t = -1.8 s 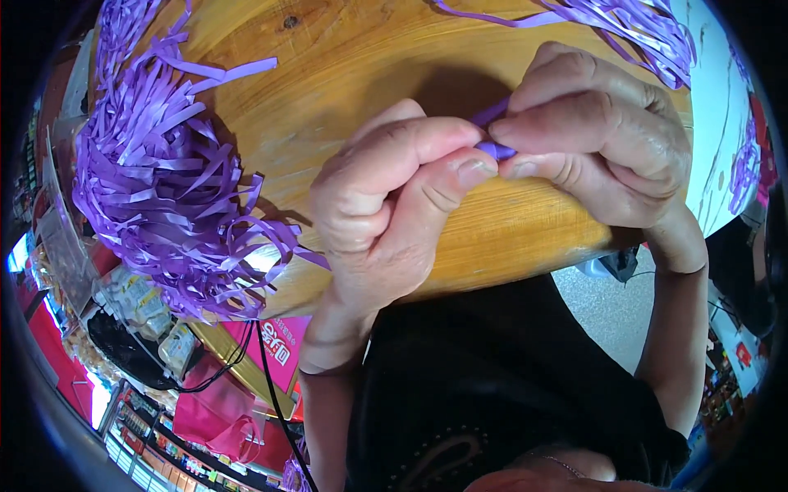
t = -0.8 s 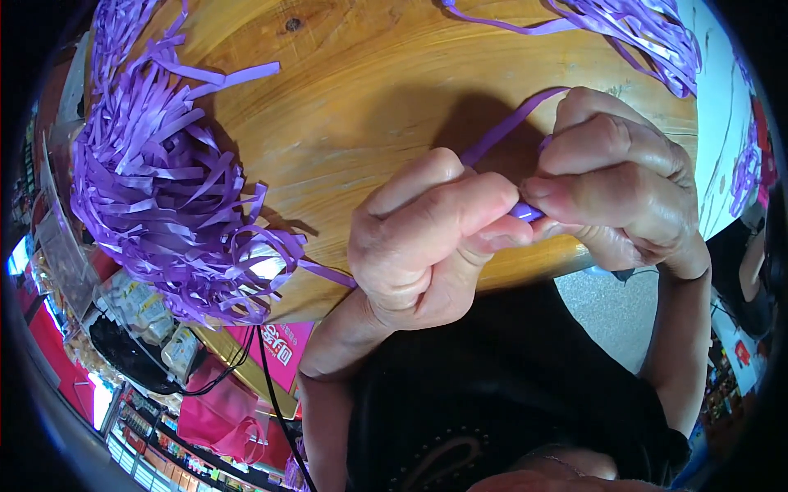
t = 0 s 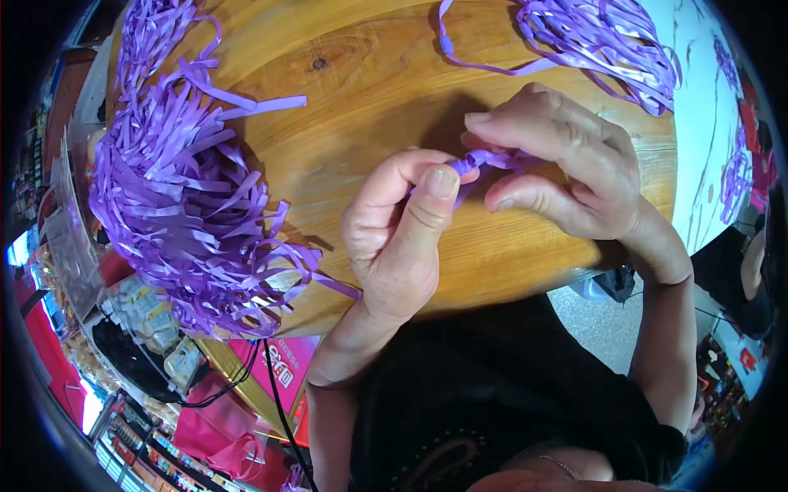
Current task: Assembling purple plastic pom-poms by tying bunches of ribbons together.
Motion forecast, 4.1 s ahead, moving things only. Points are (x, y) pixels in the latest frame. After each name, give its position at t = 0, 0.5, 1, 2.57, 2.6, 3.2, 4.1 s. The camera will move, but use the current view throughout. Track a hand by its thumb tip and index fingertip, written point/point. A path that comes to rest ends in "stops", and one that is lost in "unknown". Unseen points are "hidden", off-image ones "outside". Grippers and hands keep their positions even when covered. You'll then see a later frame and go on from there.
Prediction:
purple ribbon loop with plastic clasp: (478, 162) (478, 177) (474, 258) (538, 219) (537, 220) (490, 195) (449, 194)
left hand: (446, 178)/(457, 169) (439, 205)/(454, 177) (397, 335)/(422, 286) (463, 209)/(448, 150) (464, 210)/(452, 152) (465, 217)/(451, 183) (441, 214)/(429, 184)
right hand: (501, 218)/(478, 126) (513, 159)/(486, 129) (506, 249)/(500, 145) (565, 171)/(551, 118) (562, 170)/(550, 119) (529, 193)/(507, 159) (488, 206)/(478, 180)

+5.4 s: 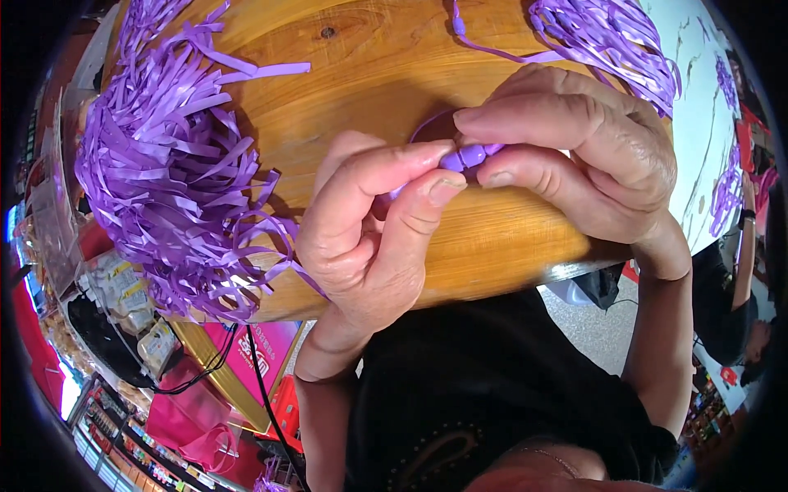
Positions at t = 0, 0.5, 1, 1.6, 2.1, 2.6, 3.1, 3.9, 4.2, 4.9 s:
purple ribbon loop with plastic clasp: (465, 156) (466, 154) (469, 172) (450, 169) (476, 185) (463, 164) (465, 183) (459, 169) (470, 166) (455, 144)
left hand: (453, 184)/(437, 153) (463, 173)/(451, 144) (483, 198)/(457, 157) (495, 259)/(478, 218) (473, 213)/(451, 184) (455, 189)/(443, 170) (472, 204)/(453, 188) (482, 221)/(462, 222) (458, 179)/(456, 184) (423, 153)/(449, 152)
right hand: (493, 176)/(483, 122) (491, 179)/(484, 133) (495, 194)/(494, 134) (509, 255)/(511, 191) (511, 251)/(480, 147) (490, 190)/(460, 118) (507, 204)/(499, 142) (500, 208)/(492, 161) (501, 216)/(488, 143) (485, 193)/(451, 114)

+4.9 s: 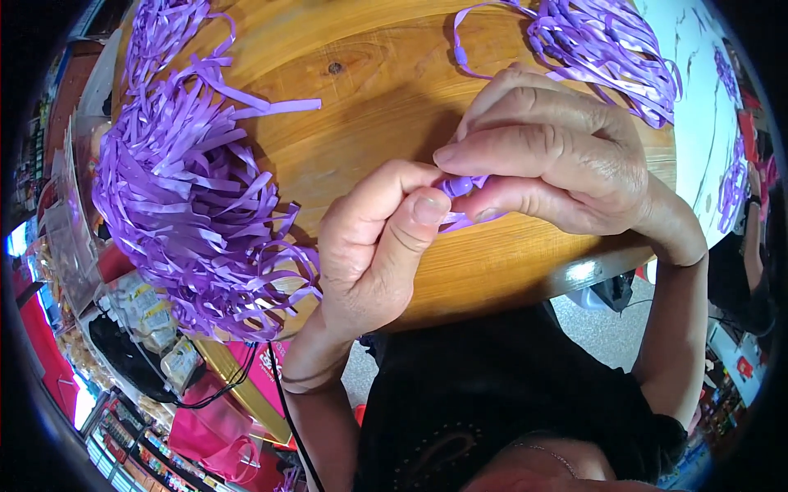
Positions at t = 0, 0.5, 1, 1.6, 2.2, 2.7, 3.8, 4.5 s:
purple ribbon loop with plastic clasp: (459, 188) (467, 222) (422, 201) (438, 204) (470, 189) (472, 185) hidden hidden
left hand: (431, 201)/(455, 193) (468, 245)/(449, 229) (475, 279)/(454, 262) (476, 253)/(472, 234) (436, 178)/(448, 192) (418, 173)/(433, 181) (474, 200)/(473, 182) (490, 212)/(487, 198)
right hand: (488, 229)/(454, 162) (484, 280)/(484, 216) (504, 302)/(503, 264) (497, 264)/(509, 248) (492, 102)/(473, 193) (486, 188)/(451, 127) unknown

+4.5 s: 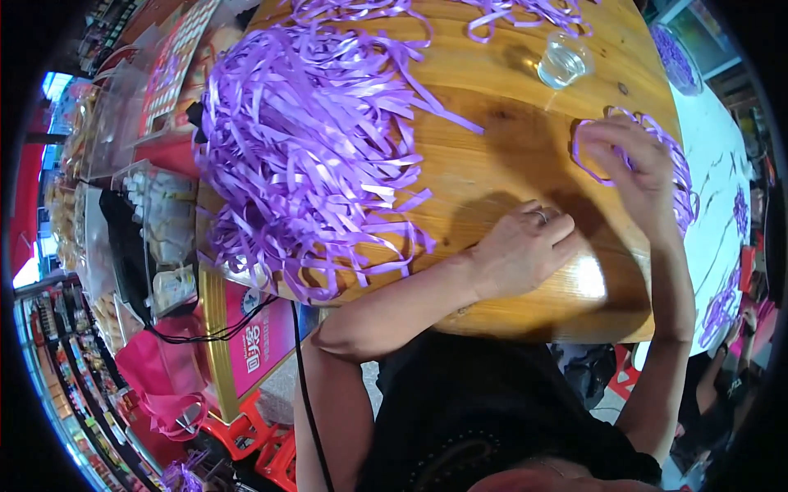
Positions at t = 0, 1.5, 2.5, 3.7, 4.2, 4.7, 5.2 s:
purple ribbon strip: hidden (307, 40) (598, 142) (524, 166) (559, 197) (546, 173) (551, 184)
left hand: (562, 257)/(565, 246) (562, 263)/(568, 250) (572, 276)/(578, 259) (567, 203)/(571, 199) (554, 183)/(560, 149) (522, 165)/(530, 145) (545, 184)/(545, 187)
right hand: (600, 149)/(592, 132) (307, 45)/(323, 25) outside (588, 203)/(592, 185) (582, 208)/(582, 191) (574, 208)/(574, 184) (569, 199)/(570, 179)

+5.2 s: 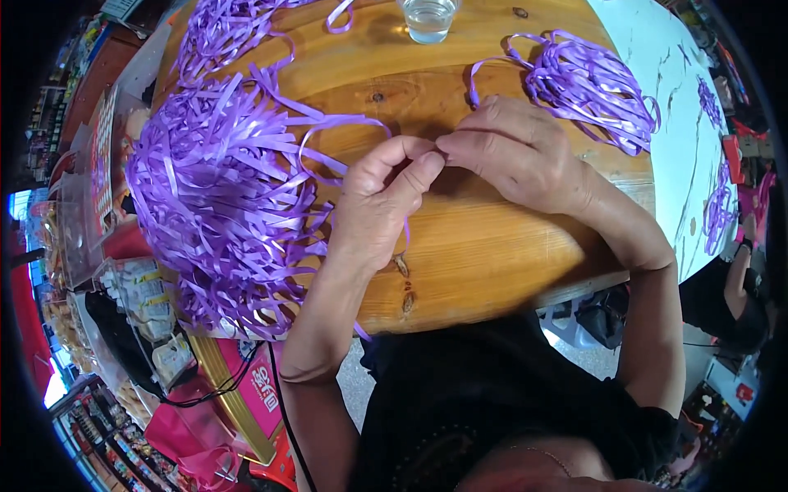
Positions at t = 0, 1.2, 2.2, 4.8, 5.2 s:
purple ribbon strip: (440, 155) (426, 141) (437, 168) (404, 140) (426, 156)
left hand: (433, 157)/(437, 159) (414, 150)/(415, 145) (418, 172)/(418, 165) (381, 164)/(378, 158) (425, 167)/(423, 157)
right hand: (469, 162)/(456, 141) (439, 4)/outside (477, 176)/(472, 165) (447, 173)/(457, 158) (455, 156)/(458, 150)

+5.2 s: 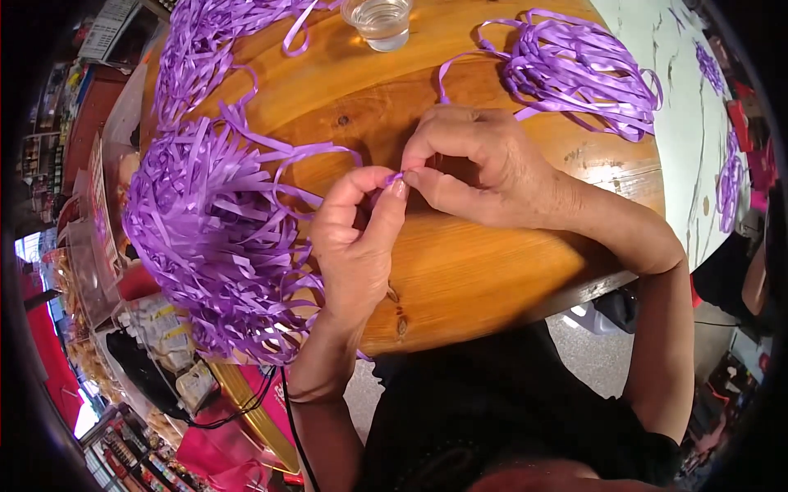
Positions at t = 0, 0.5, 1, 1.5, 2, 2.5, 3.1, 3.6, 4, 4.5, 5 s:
purple ribbon strip: (394, 180) (407, 176) (399, 179) (408, 185) (398, 180) (400, 177) (414, 174) (410, 178) (407, 180) stops
left hand: (397, 189)/(394, 178) (404, 189)/(400, 174) (400, 188)/(395, 173) (401, 202)/(403, 179) (383, 194)/(394, 169) (386, 188)/(394, 173) (409, 194)/(404, 173) (399, 197)/(393, 182) (393, 196)/(389, 185) (381, 193)/(372, 183) (374, 190)/(374, 181)
right hand: (423, 177)/(425, 171) (426, 178)/(432, 178) (421, 182)/(420, 171) (419, 180)/(423, 182) (417, 178)/(409, 161) (429, 173)/(413, 152) (441, 169)/(448, 155) (420, 164)/(407, 137) (461, 174)/(426, 137) (487, 175)/(456, 139) (439, 178)/(427, 153)

